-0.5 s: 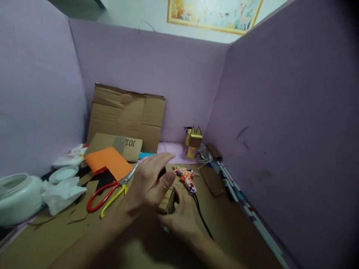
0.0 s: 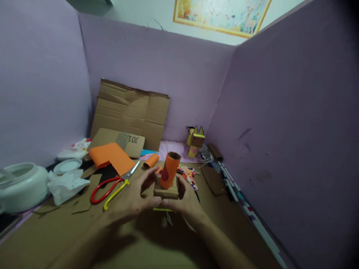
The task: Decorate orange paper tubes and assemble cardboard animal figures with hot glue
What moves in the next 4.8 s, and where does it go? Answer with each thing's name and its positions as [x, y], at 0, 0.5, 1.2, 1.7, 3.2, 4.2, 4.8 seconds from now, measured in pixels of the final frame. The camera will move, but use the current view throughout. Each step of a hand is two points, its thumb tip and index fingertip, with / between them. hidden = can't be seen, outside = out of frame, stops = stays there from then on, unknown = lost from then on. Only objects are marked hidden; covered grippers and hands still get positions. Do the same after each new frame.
cardboard animal figure with orange tube body: [167, 183] [163, 186] [160, 198] [158, 201] [155, 200] stops
left hand: [162, 198]/[160, 168] [163, 203]/[162, 175] [150, 211]/[157, 180] [152, 213]/[157, 187] [145, 208]/[152, 185] stops
right hand: [159, 204]/[164, 176] [162, 216]/[163, 173] [167, 212]/[167, 184] [164, 211]/[161, 196] stops

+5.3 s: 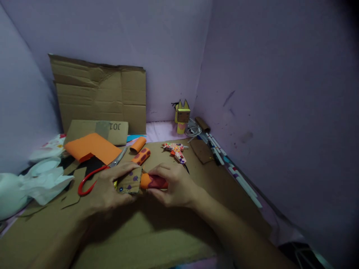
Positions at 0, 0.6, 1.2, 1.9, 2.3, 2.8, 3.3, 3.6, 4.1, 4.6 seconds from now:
cardboard animal figure with orange tube body: [140, 182] [141, 181] [140, 182] [141, 182] [140, 182] [141, 182] [138, 181] [139, 181] [123, 167] [129, 165]
left hand: [133, 191]/[139, 168] [133, 191]/[139, 168] [133, 192]/[140, 170] [131, 193]/[141, 171] [130, 193]/[140, 169] [134, 194]/[141, 169] [133, 196]/[141, 166] [133, 193]/[141, 168] [108, 178]/[127, 157] [120, 180]/[132, 162]
right hand: [150, 190]/[147, 177] [150, 191]/[147, 178] [150, 192]/[145, 177] [150, 192]/[145, 178] [150, 193]/[145, 178] [152, 189]/[148, 181] [151, 184]/[151, 183] [151, 183]/[149, 181] [173, 140]/[171, 119] [121, 190]/[133, 156]

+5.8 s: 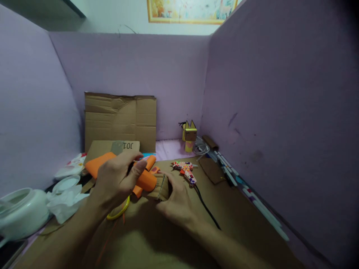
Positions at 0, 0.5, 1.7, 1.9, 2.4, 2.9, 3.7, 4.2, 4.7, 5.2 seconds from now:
cardboard animal figure with orange tube body: [153, 185] [155, 189] [156, 190] stops
left hand: [146, 161]/[145, 160] [151, 167]/[141, 184] [153, 171]/[144, 185] [154, 170]/[143, 186] [155, 169]/[144, 186] [156, 168]/[143, 185] [156, 168]/[147, 184] [155, 169]/[147, 184] [155, 170]/[145, 187] [156, 168]/[145, 186]
right hand: [153, 199]/[154, 176] [155, 202]/[153, 181] [153, 202]/[152, 182] [154, 203]/[152, 183] [154, 204]/[152, 183] stops

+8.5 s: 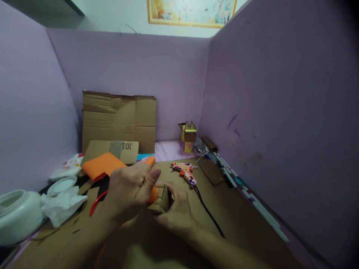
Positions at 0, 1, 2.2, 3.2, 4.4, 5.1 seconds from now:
left hand: [158, 169]/[146, 188] [165, 164]/[153, 177] [163, 165]/[153, 179] [163, 166]/[155, 178] [163, 166]/[151, 180] [164, 166]/[152, 180]

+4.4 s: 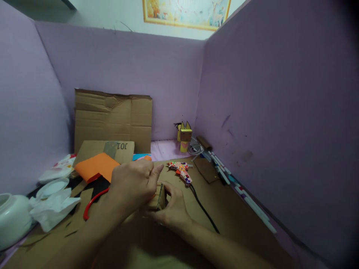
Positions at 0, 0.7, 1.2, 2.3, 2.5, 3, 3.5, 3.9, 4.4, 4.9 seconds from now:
cardboard animal figure with orange tube body: [156, 197] [156, 197] [156, 197] [156, 197] [157, 197] [157, 194] [177, 161] [176, 163] [174, 168] [163, 179]
left hand: [160, 165]/[147, 180] [160, 165]/[148, 180] [160, 165]/[147, 180] [160, 165]/[147, 181] [160, 166]/[147, 182] [164, 164]/[151, 173] [149, 152]/[151, 173] [157, 182]/[166, 209] [163, 184]/[181, 201] [148, 177]/[161, 176]
right hand: [143, 210]/[149, 189] [142, 211]/[149, 189] [142, 210]/[148, 190] [143, 210]/[149, 189] [144, 209]/[149, 188] [144, 206]/[149, 187] [167, 172]/[174, 161] [164, 173]/[173, 162] [163, 179]/[175, 164] unknown

